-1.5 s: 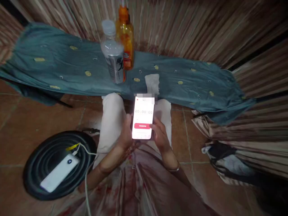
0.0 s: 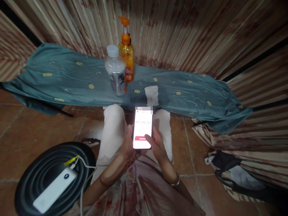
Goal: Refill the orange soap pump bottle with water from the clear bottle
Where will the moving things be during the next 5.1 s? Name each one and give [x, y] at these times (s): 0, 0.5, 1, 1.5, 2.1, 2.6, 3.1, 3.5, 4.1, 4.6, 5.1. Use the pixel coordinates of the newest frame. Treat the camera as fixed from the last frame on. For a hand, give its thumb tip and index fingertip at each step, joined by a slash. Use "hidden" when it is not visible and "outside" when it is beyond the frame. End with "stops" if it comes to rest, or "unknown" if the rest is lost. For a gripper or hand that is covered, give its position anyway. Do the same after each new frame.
smartphone: [143, 128] [142, 128] [142, 128] [142, 128] [142, 130] [140, 128] [139, 127] stops
right hand: [144, 134]/[144, 125] [144, 134]/[143, 126] [144, 133]/[143, 126] [143, 133]/[142, 125] [143, 134]/[143, 124] [140, 140]/[146, 125] [136, 143]/[145, 125] stops

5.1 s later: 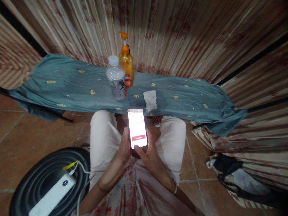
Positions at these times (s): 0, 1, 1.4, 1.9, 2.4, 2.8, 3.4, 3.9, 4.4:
smartphone: [137, 129] [137, 129] [137, 130] [137, 129] [141, 127] [149, 122] [185, 112] [213, 101] [213, 101]
left hand: [127, 125]/[137, 125] [127, 126]/[137, 125] [127, 126]/[136, 126] [127, 126]/[137, 126] [132, 125]/[140, 123] [141, 123]/[146, 120] [166, 113]/[163, 108] [148, 112]/[146, 109] [140, 110]/[136, 107]
right hand: [135, 146]/[144, 127] [135, 146]/[145, 127] [135, 145]/[144, 128] [135, 146]/[144, 127] [137, 144]/[148, 126] [142, 140]/[153, 123] [179, 119]/[191, 115] [210, 103]/[215, 104] [207, 103]/[219, 104]

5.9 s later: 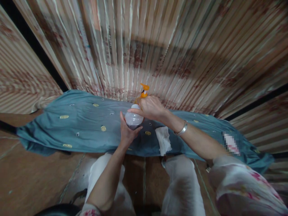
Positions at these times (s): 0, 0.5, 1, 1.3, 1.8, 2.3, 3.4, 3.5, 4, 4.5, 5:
right hand: [128, 109]/[140, 106] [128, 110]/[137, 108] [129, 112]/[137, 109] [134, 114]/[136, 109] [135, 114]/[133, 106] [132, 114]/[134, 105] stops

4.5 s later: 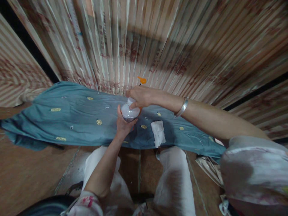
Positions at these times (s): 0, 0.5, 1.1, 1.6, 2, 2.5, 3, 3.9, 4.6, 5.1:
white bottle cap: [131, 101] [131, 100] [131, 100] [146, 108] [141, 133] [137, 134] stops
orange soap bottle: hidden [140, 99] [140, 99] [140, 99] [140, 99] [140, 99] [140, 99] [139, 98] [139, 98] [149, 101]
orange pump head with tube: [142, 81] [142, 81] [142, 81] [142, 81] [142, 81] [142, 81] [142, 81] [142, 81] [143, 84] [163, 84]
left hand: [137, 120]/[118, 105] [137, 119]/[119, 103] [137, 119]/[119, 103] [138, 120]/[119, 104] [137, 120]/[118, 105] [136, 121]/[118, 106] [132, 121]/[112, 105] [154, 139]/[150, 124] [152, 133]/[148, 118] [154, 128]/[146, 113]
right hand: [130, 108]/[129, 98] [125, 105]/[128, 94] [134, 103]/[129, 100] [142, 112]/[143, 105] [137, 134]/[139, 130] [135, 136]/[134, 131] [140, 129]/[141, 122] [135, 101]/[140, 88] [134, 101]/[138, 91] [147, 102]/[154, 92]

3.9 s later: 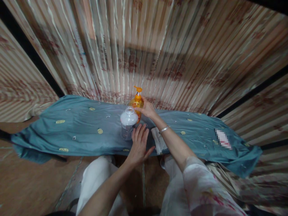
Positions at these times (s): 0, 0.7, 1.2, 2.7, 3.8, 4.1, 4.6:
orange soap bottle: [138, 106] [137, 106] [147, 108] [172, 170] [164, 160] stops
orange pump head with tube: [139, 94] [138, 93] [155, 92] [189, 140] [178, 135] stops
left hand: [154, 145]/[148, 130] [153, 139]/[147, 124] [155, 134]/[145, 119] [175, 185]/[170, 153] [167, 172]/[159, 144] [167, 171]/[158, 143] [166, 170]/[158, 142]
right hand: [134, 108]/[138, 96] [133, 108]/[137, 99] [146, 108]/[152, 99] [177, 145]/[177, 140] [173, 138]/[168, 134] stops

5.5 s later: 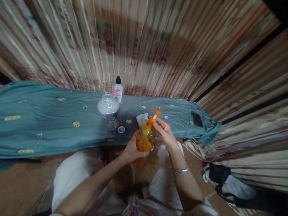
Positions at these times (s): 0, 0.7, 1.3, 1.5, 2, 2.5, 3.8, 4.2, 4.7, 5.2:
clear plastic water bottle: [109, 112] [109, 112] [109, 112] [109, 112] [109, 112] [109, 112] [109, 111] [108, 108] [147, 121] [179, 134]
orange soap bottle: [145, 143] [144, 142] [143, 141] [143, 141] [141, 138] [141, 137] [102, 151] [75, 154] [84, 137] [139, 108]
orange pump head with tube: [154, 118] [163, 105] [211, 72] [192, 73] [134, 98] [131, 110] [134, 107] [134, 107] hidden hidden
left hand: [149, 153]/[142, 130] [149, 153]/[142, 129] [149, 151]/[141, 129] [149, 150]/[140, 129] [145, 149]/[136, 126] [146, 149]/[136, 126] [117, 161]/[102, 151] [103, 160]/[82, 152] [110, 146]/[82, 132] [147, 117]/[133, 102]
right hand: [152, 123]/[150, 119] [160, 110]/[158, 106] [202, 78]/[201, 77] [183, 80]/[184, 76] [136, 99]/[132, 96] [130, 112]/[129, 107] [102, 127]/[113, 111] [100, 123]/[110, 113] [128, 133]/[131, 126] [168, 143]/[167, 136]

